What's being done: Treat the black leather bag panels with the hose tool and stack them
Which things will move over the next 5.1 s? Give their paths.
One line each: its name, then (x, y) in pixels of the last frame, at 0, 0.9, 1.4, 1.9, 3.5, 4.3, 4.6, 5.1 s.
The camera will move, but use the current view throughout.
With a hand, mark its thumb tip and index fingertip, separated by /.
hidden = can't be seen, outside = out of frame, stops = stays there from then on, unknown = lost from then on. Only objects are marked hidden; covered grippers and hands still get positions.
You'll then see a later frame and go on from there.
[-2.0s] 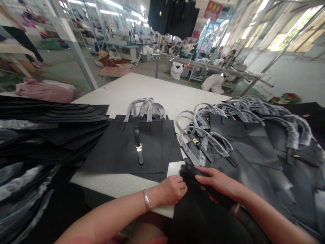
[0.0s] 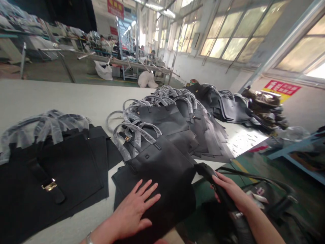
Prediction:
black hose tool: (217, 184) (200, 173) (198, 176) (196, 179) (138, 176) (145, 163) (153, 182) (150, 180)
black leather bag panel with handle: (160, 183) (160, 180) (189, 170) (145, 213) (134, 216) (129, 218) (128, 218) (129, 203)
left hand: (146, 226)/(162, 197) (153, 147)/(147, 146) (126, 127)/(134, 137) (112, 169)/(112, 168) (139, 216)/(137, 220) unknown
right hand: (212, 176)/(208, 171) (200, 180)/(200, 168) unknown

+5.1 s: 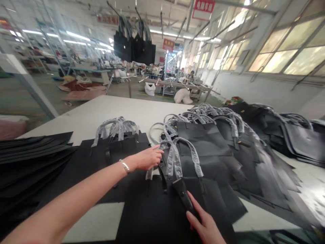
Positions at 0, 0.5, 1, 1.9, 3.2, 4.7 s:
black hose tool: (185, 199) (185, 202) (183, 226) (192, 232) (228, 223) (235, 208)
black leather bag panel with handle: (165, 213) (168, 221) (165, 240) (168, 240) (121, 170) (110, 167)
left hand: (156, 165)/(157, 168) (154, 205)/(147, 213) (157, 208)/(161, 212) (169, 227)/(168, 218) (122, 141)/(119, 134) (181, 228)/(181, 210)
right hand: (188, 210)/(187, 192) (188, 209)/(187, 190) (190, 238)/(184, 210) outside/(193, 219) (233, 231)/(229, 213) (225, 196)/(224, 187)

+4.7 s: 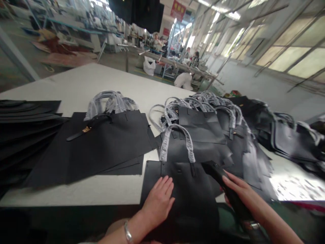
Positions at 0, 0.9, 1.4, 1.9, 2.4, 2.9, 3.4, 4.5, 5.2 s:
black hose tool: (226, 186) (230, 192) (233, 183) (199, 191) (210, 179) (206, 179) (205, 178) (188, 186) (188, 187)
black leather bag panel with handle: (180, 200) (181, 197) (176, 198) (174, 196) (171, 197) (178, 192) (173, 198) (169, 200) (169, 209)
left hand: (175, 199)/(176, 185) (184, 199)/(186, 184) (175, 173)/(177, 163) (177, 168)/(177, 164) (181, 173)/(185, 166) (187, 154)/(183, 146) (177, 167)/(175, 162) (175, 182)/(176, 175) (170, 171)/(171, 177)
right hand: (220, 177)/(218, 169) (224, 180)/(220, 176) (227, 180)/(224, 175) (199, 200)/(196, 181) (207, 181)/(211, 170) (204, 181)/(207, 173) (203, 181)/(206, 172) (194, 191)/(186, 177) (191, 194)/(185, 178)

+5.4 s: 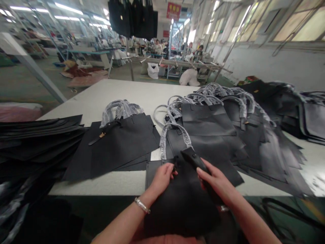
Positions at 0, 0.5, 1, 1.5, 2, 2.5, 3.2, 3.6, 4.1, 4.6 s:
black hose tool: (199, 167) (269, 210) (264, 228) (238, 203) (253, 192) (249, 189) (214, 177) (213, 178) (200, 169) (196, 154)
black leather bag panel with handle: (180, 197) (177, 188) (171, 178) (170, 177) (165, 178) (162, 182) (177, 178) (176, 178) (175, 181) (174, 177)
left hand: (173, 164)/(174, 168) (165, 159)/(158, 155) (155, 148)/(151, 143) (150, 152)/(147, 149) (148, 144)/(146, 141) (184, 124)/(182, 117) (181, 174)/(184, 165) (181, 175)/(184, 167) (185, 185)/(187, 174) (184, 185)/(186, 174)
right hand: (198, 168)/(196, 159) (261, 206)/(257, 195) (259, 223)/(253, 208) (229, 191)/(225, 189) (247, 186)/(246, 178) (244, 189)/(243, 180) (208, 177)/(206, 168) (206, 179)/(203, 169) (194, 170)/(192, 162) (189, 153)/(190, 145)

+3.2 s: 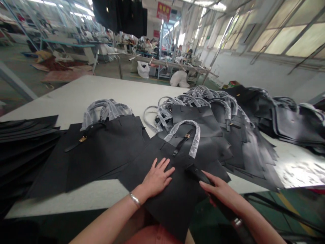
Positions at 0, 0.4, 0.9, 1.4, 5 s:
black hose tool: (204, 180) (203, 181) (190, 173) (187, 158) (219, 177)
black leather bag panel with handle: (168, 183) (168, 183) (168, 187) (168, 181) (115, 153)
black leather bag panel with handle: (197, 121) (197, 121) (197, 121) (197, 121) (185, 182)
left hand: (171, 178)/(175, 169) (171, 180)/(175, 171) (176, 190)/(178, 178) (175, 191)/(177, 178) (188, 198)/(194, 182)
right hand: (199, 181)/(196, 171) (196, 183)/(194, 172) (185, 174)/(182, 166) (180, 157)/(181, 148) (213, 165)/(210, 161)

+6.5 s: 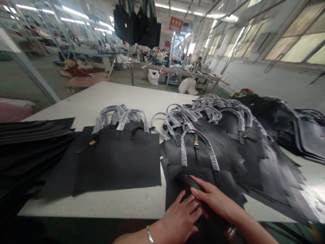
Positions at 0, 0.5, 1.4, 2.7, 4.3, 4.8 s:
black hose tool: (196, 190) (188, 168) (186, 185) (183, 192) (195, 183) (171, 191)
black leather bag panel with handle: (201, 203) (200, 202) (201, 201) (199, 202) (193, 201) (193, 198)
left hand: (201, 234)/(205, 211) (195, 219)/(199, 203) (169, 168)/(166, 167) (166, 189)/(165, 189) (169, 214)/(170, 214) (169, 219)/(170, 219)
right hand: (191, 188)/(186, 177) (185, 171)/(185, 159) (187, 192)/(186, 178) (183, 198)/(180, 183) (192, 186)/(192, 174) (169, 195)/(166, 182)

